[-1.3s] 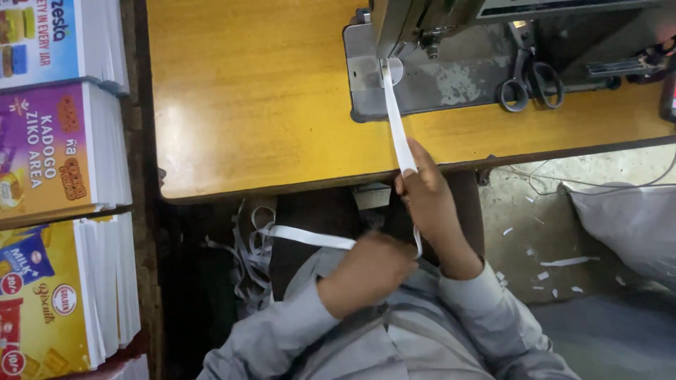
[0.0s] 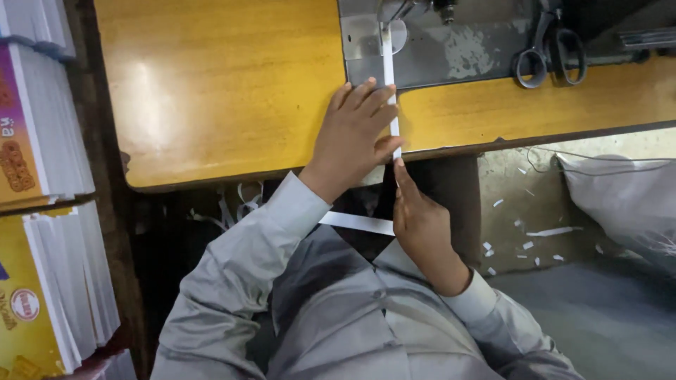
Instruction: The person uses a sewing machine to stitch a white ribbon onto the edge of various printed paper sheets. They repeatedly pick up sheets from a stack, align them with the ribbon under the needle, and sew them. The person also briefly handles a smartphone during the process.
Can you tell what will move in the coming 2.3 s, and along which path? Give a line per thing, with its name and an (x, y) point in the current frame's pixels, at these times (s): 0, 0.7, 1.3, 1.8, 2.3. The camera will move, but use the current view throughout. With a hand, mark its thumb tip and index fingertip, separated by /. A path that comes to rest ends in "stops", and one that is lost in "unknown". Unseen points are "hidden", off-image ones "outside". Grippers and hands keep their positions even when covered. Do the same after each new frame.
left hand: (408, 142)/(397, 110) (408, 120)/(399, 92) (401, 108)/(395, 87) (390, 113)/(390, 94) outside
right hand: (401, 191)/(393, 157) (403, 178)/(395, 143) (404, 177)/(396, 144) (406, 190)/(404, 161) (407, 190)/(403, 164)

